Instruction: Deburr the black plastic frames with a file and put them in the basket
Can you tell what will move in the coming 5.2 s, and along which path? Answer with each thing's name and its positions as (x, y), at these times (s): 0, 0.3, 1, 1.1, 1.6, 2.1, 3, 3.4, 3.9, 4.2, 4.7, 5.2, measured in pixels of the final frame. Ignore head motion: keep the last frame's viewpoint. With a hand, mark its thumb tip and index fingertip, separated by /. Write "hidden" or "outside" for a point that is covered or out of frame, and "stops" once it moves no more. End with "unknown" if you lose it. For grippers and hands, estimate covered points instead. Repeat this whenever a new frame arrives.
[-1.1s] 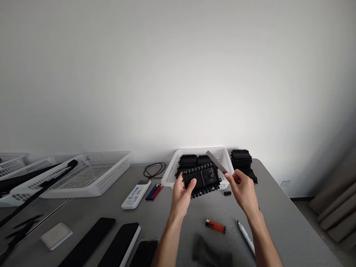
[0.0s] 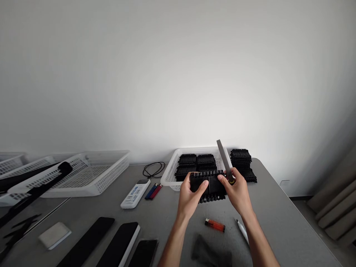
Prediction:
black plastic frame: (208, 185) (206, 186) (208, 180) (208, 184) (206, 185) (205, 186) (204, 185) (210, 188) (214, 189) (209, 190) (201, 188) (199, 189)
metal file with yellow-black handle: (230, 175) (227, 178) (230, 175) (229, 175) (220, 179) (212, 186) (214, 184) (228, 176) (229, 176) (234, 172) (250, 206) (250, 229)
left hand: (205, 180)/(201, 174) (200, 175)/(196, 173) (206, 182)/(203, 175) (208, 183)/(207, 178) (205, 181)/(199, 173) (204, 181)/(200, 173) (202, 181)/(195, 172) (208, 184)/(205, 180) (212, 187)/(210, 188) (206, 183)/(200, 176) (199, 180)/(194, 174) (196, 181)/(193, 174)
right hand: (219, 175)/(223, 177) (217, 177)/(222, 181) (220, 175)/(221, 175) (220, 176)/(221, 175) (219, 178)/(221, 190) (212, 183)/(216, 196) (213, 181)/(218, 194) (217, 177)/(222, 181) (215, 177)/(223, 177) (231, 173)/(227, 171) (249, 206)/(246, 204) (251, 226)/(245, 223)

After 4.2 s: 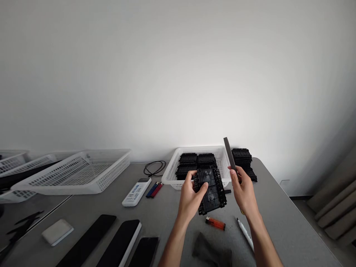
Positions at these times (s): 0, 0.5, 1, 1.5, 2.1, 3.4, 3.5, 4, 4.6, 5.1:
black plastic frame: (209, 189) (202, 187) (200, 188) (198, 189) (197, 186) (200, 185) (200, 182) (195, 186) (193, 185) (204, 197)
metal file with yellow-black handle: (234, 171) (250, 205) (250, 227) (251, 224) (250, 231) (250, 231) (250, 231) (250, 231) (261, 221) (230, 171)
left hand: (207, 182)/(201, 175) (199, 179)/(195, 172) (197, 180)/(194, 172) (195, 180)/(192, 173) (195, 179)/(192, 170) (190, 178)/(201, 167) (192, 177)/(201, 168) (192, 183)/(186, 183) (191, 188)/(182, 192) (192, 190)/(189, 196)
right hand: (231, 172)/(228, 171) (249, 205)/(246, 203) (251, 224)/(245, 222) (253, 223)/(248, 217) (232, 231)/(229, 219) (216, 195)/(211, 186) (217, 195)/(213, 186) (248, 221)/(248, 217) (266, 226)/(261, 232) (223, 181)/(222, 179)

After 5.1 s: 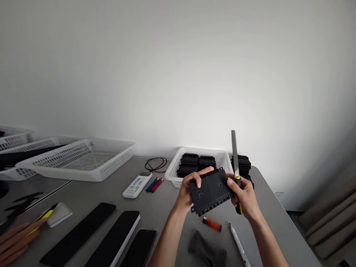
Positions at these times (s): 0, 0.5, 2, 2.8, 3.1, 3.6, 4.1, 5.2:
black plastic frame: (211, 191) (213, 175) (210, 169) (202, 171) (201, 173) (200, 173) (209, 178) (216, 171)
metal file with yellow-black handle: (236, 171) (233, 169) (223, 184) (231, 183) (232, 185) (233, 186) (237, 176) (230, 180)
left hand: (202, 183)/(198, 189) (201, 171)/(204, 167) (202, 176)/(201, 163) (196, 171)/(195, 163) (195, 171)/(194, 164) (195, 171)/(193, 166) (204, 174)/(202, 167) (218, 185)/(221, 183)
right hand: (229, 179)/(226, 178) (224, 175)/(229, 184) (222, 183)/(231, 195) (230, 183)/(236, 194) (232, 184)/(239, 195) (232, 185)/(238, 195) (227, 178)/(230, 179) (220, 180)/(218, 177)

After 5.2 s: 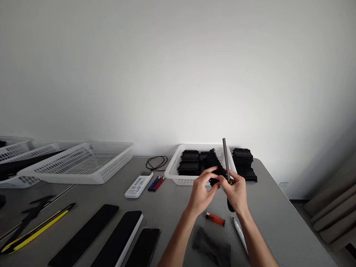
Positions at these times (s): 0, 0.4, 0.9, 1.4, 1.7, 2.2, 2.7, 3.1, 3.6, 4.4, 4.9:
black plastic frame: (214, 168) (204, 173) (200, 180) (198, 181) (199, 181) (201, 182) (205, 184) (208, 185) (211, 187) (211, 174) (199, 177)
metal file with yellow-black handle: (229, 176) (221, 183) (223, 185) (223, 188) (224, 188) (224, 187) (225, 183) (226, 182) (224, 181) (233, 176) (228, 183)
left hand: (217, 181)/(219, 179) (204, 176)/(192, 164) (197, 180)/(187, 169) (195, 181)/(183, 172) (195, 181)/(184, 172) (196, 180)/(185, 173) (203, 183)/(192, 176) (204, 183)/(195, 177) (210, 184)/(201, 179) (204, 179)/(196, 163) (196, 178)/(195, 172)
right hand: (219, 177)/(217, 174) (215, 187)/(210, 186) (222, 183)/(225, 193) (220, 188)/(226, 198) (221, 188)/(227, 198) (224, 187)/(229, 197) (215, 186)/(226, 193) (216, 185)/(228, 192) (214, 186)/(225, 192) (221, 177)/(230, 180) (224, 183)/(233, 193)

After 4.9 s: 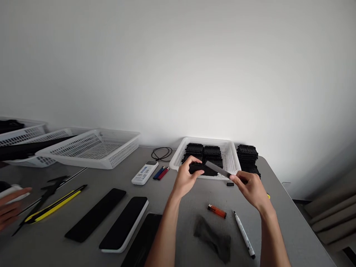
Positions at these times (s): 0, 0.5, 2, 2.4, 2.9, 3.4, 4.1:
black plastic frame: (205, 169) (211, 175) (219, 166) (217, 165) (217, 165) (217, 164) (213, 158)
metal file with yellow-black handle: (233, 177) (233, 182) (236, 170) (239, 170) (239, 170) (240, 170) (233, 174)
left hand: (202, 170)/(201, 164) (203, 174)/(204, 172) (214, 167)/(212, 165) (207, 165)/(204, 142) unknown
right hand: (230, 177)/(238, 187) (229, 181)/(239, 193) (227, 166)/(230, 167) (229, 167)/(232, 167) (228, 168)/(232, 168) (229, 168)/(233, 168) (225, 172)/(230, 154)

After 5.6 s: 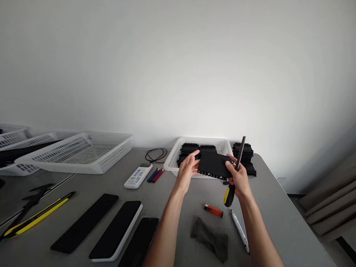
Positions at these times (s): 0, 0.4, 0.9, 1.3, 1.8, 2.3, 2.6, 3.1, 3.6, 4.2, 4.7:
black plastic frame: (215, 165) (213, 166) (209, 159) (208, 172) (211, 162) (203, 165) (202, 166) (200, 165) (204, 155) (198, 155) (206, 166)
metal file with yellow-black handle: (236, 168) (236, 169) (231, 173) (232, 171) (235, 170) (240, 186) (244, 210) (244, 215) (245, 221) (245, 221) hidden
dark gray cloth: (210, 237) (210, 237) (210, 237) (210, 237) (210, 237) (210, 237) (210, 237) (210, 237) (210, 237) (211, 220) (219, 175)
left hand: (197, 157)/(199, 151) (203, 161)/(201, 153) (199, 159)/(196, 149) (204, 162)/(204, 155) (205, 165)/(204, 155) (199, 168)/(198, 166) (196, 168)/(196, 169) (196, 167)/(194, 165) (200, 162)/(196, 158) (196, 161)/(194, 159) (205, 171)/(216, 171)
right hand: (226, 162)/(226, 156) (228, 160)/(225, 158) (220, 165)/(223, 165) (221, 163)/(220, 164) (225, 161)/(226, 163) (234, 183)/(232, 175) (242, 209)/(237, 201) (243, 214)/(239, 207) (218, 205)/(214, 196) (205, 207)/(201, 206) (216, 160)/(215, 157)

